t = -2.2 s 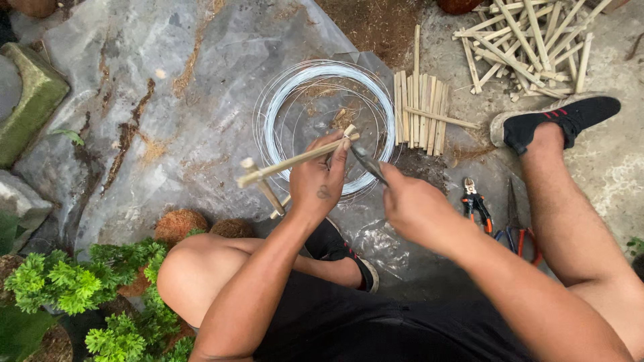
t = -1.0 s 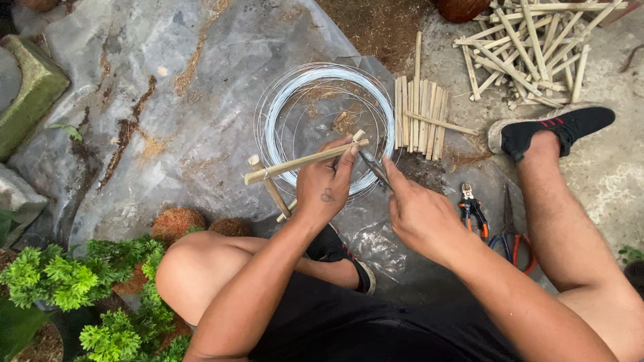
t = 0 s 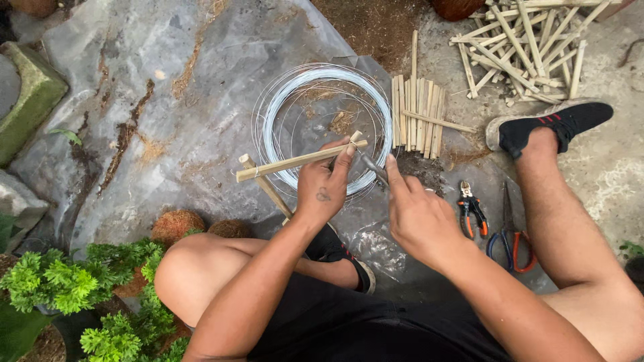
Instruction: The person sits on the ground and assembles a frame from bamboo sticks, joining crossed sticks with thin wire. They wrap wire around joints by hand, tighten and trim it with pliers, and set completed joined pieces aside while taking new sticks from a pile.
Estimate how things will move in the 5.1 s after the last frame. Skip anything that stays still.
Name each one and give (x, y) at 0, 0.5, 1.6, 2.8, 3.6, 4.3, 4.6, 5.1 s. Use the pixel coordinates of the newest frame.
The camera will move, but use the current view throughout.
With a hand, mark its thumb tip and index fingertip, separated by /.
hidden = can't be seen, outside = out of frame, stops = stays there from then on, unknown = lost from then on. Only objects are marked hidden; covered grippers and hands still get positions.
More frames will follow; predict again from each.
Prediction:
triangular bamboo frame: (296, 171) (298, 175) (306, 189) (314, 197) (316, 204) (317, 205) (317, 205) (314, 201)
grey metal pliers: (376, 169) (376, 175) (420, 224) stops
orange and black wire cutters: (470, 208) (470, 208) (462, 201) (365, 199) (369, 197) stops
left hand: (351, 149)/(348, 140) (353, 151)/(347, 141) (337, 155)/(346, 148) (351, 159)/(347, 130) stops
right hand: (393, 201)/(394, 158) (384, 198)/(379, 188) (443, 205)/(466, 197) (363, 221)/(353, 211) (372, 224)/(351, 210) (372, 220)/(352, 203) stops

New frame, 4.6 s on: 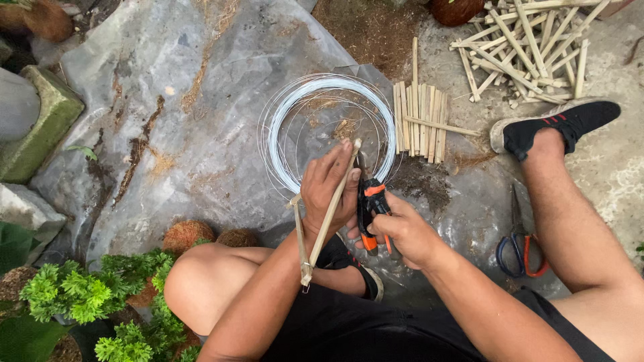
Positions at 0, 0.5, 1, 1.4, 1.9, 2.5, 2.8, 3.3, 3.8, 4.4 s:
triangular bamboo frame: (321, 212) (318, 208) (322, 207) (326, 202) (321, 201) (322, 202) (320, 203) (318, 200) (323, 205) (347, 202)
orange and black wire cutters: (371, 201) (372, 200) (376, 200) (379, 196) (397, 191) (410, 184) (395, 186) (404, 184) (393, 197) (477, 213)
left hand: (357, 168)/(350, 143) (356, 166)/(347, 141) (360, 172)/(354, 142) (365, 168)/(360, 141) (344, 160)/(365, 160) (344, 162)/(365, 168) (343, 164)/(362, 174) (342, 162)/(364, 169) (347, 170)/(367, 178) (407, 239)/(393, 237)
right hand: (375, 221)/(357, 206) (378, 224)/(356, 205) (376, 226)/(361, 217) (372, 222)/(365, 215) (392, 206)/(413, 172) (394, 202)/(419, 165) (388, 203)/(407, 168) (395, 204)/(421, 167) (390, 216)/(408, 177) (460, 215)/(488, 212)

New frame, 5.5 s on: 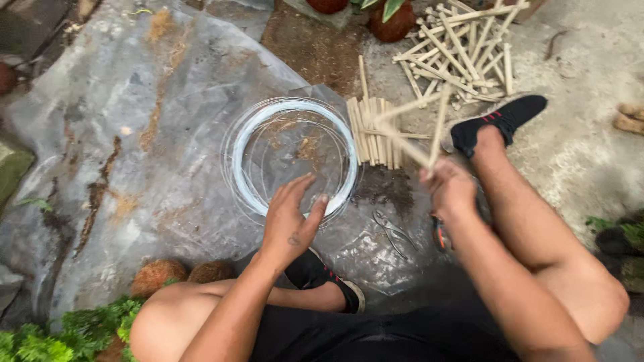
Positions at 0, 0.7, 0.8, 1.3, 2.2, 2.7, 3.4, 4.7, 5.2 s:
left hand: (324, 199)/(311, 177) (307, 188)/(297, 177) (316, 196)/(307, 186) (330, 251)/(322, 242) (337, 187)/(332, 185) (348, 207)/(339, 181) (345, 200)/(336, 181) (351, 209)/(345, 201) (376, 174)/(382, 165)
right hand: (438, 148)/(427, 150) (386, 225)/(386, 220) (378, 227)/(378, 217) (380, 214)/(384, 205) (366, 202)/(364, 197) (346, 157)/(346, 158) (366, 188)/(364, 186) (401, 126)/(406, 124) (393, 209)/(374, 211)

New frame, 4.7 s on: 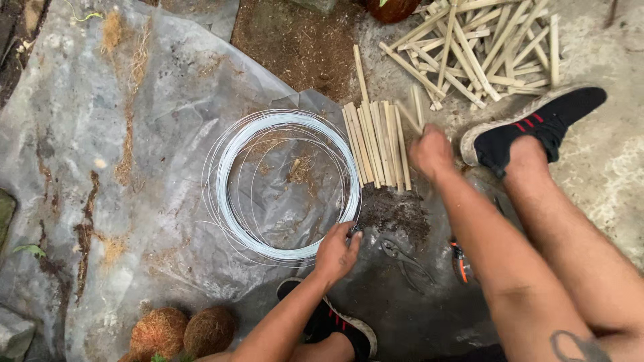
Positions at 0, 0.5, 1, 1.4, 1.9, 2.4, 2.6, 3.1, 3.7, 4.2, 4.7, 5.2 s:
bamboo stick: hidden (398, 250) (361, 287) (338, 276) (327, 282) (330, 282) (330, 284) (351, 248) (353, 252) (353, 257) (223, 265) (13, 278)
bamboo stick: hidden (422, 253) (388, 289) (389, 271) (407, 250) (412, 240) (426, 239) (390, 282) (385, 288) (388, 292) (332, 302) (86, 271)
bamboo stick: hidden (411, 258) (376, 293) (378, 270) (398, 248) (400, 237) (396, 232) stops
left hand: (360, 234)/(353, 222) (384, 219)/(391, 202) (357, 260)/(362, 246) (340, 237)/(349, 234) (336, 233)/(344, 245) (342, 246)/(352, 238) (347, 248)/(356, 239) (355, 255)/(363, 244) (360, 260)/(363, 250) (362, 264)/(365, 251) (317, 276)/(314, 261) (28, 280)/(37, 286)
right hand: (413, 133)/(418, 127) (407, 270)/(384, 267) (369, 296)/(359, 287) (374, 266)/(364, 264) (391, 239)/(381, 232) (396, 228)/(391, 217) (408, 216)/(404, 218) (379, 265)/(367, 267) (373, 271)/(363, 275) (377, 272)/(366, 277) (375, 260)/(363, 254) (330, 224)/(328, 210)

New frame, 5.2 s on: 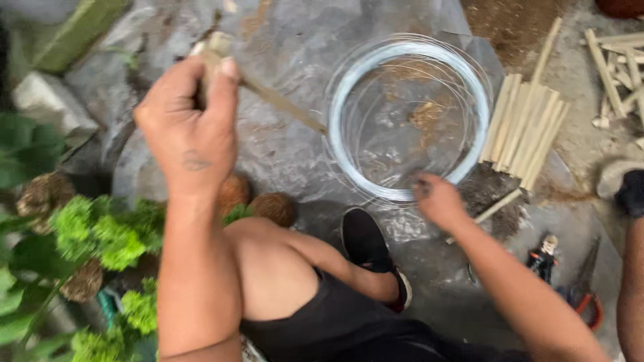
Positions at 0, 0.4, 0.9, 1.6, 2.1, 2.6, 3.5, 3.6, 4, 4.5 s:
bamboo stick: (213, 60) (246, 77) (275, 92) (346, 178) (388, 229) (394, 232) (325, 48) (329, 37) (382, 131) (452, 255)
bamboo stick: (267, 93) (287, 107) (311, 127) (354, 167) (415, 289) (415, 289) (332, 113) (338, 102) (436, 228) (436, 308)
short piece of thin wire: hidden hidden hidden (479, 183) (530, 242) (606, 248) (491, 244) (454, 237) (587, 205) (459, 258)
left hand: (228, 70)/(221, 81) (256, 80)/(242, 98) (284, 98)/(272, 104) (340, 128)/(342, 120) (449, 270)/(450, 257) (452, 267)/(444, 256) (329, 61)/(321, 67) (334, 43)/(327, 53) (446, 170)/(442, 168) (450, 269)/(435, 268)
right hand: (412, 182)/(414, 169) (429, 173)/(426, 162) (480, 121)/(493, 105) (483, 192)/(477, 174) (547, 241)/(552, 228) outside (518, 224)/(512, 218) (498, 225)/(491, 221) (606, 229)/(593, 218) (465, 262)/(456, 263)

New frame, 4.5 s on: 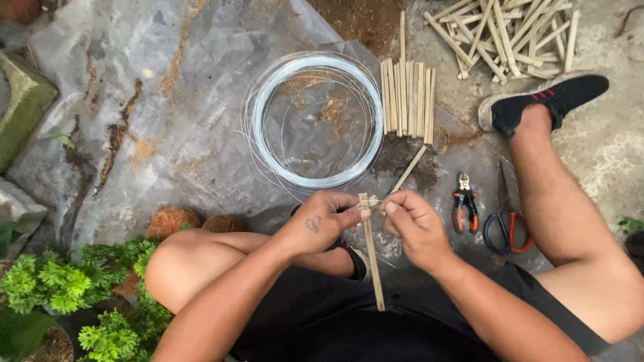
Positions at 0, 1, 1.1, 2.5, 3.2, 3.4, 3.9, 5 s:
bamboo stick: (370, 202) (384, 206) (384, 207) (340, 228) (394, 220) (396, 222) hidden hidden
bamboo stick: (372, 251) (381, 259) (381, 259) (382, 261) (379, 269) (380, 269) (382, 274) (385, 268)
short piece of thin wire: (380, 204) (387, 214) (387, 215) (404, 222) (398, 233) (396, 236) (399, 234) (400, 219)
left hand: (369, 212)/(364, 219) (383, 215)/(376, 225) (382, 216)/(373, 229) (394, 220)/(386, 223) (389, 228)/(390, 229) (390, 231)/(390, 237) (394, 237)/(385, 236) (401, 226)/(398, 232)
right hand: (389, 207)/(382, 211) (393, 223)/(391, 229) (392, 224)/(389, 229) (421, 231)/(413, 230) (412, 243)/(405, 240) (411, 251)/(403, 247) (408, 237)/(404, 236) (423, 235)/(421, 229)

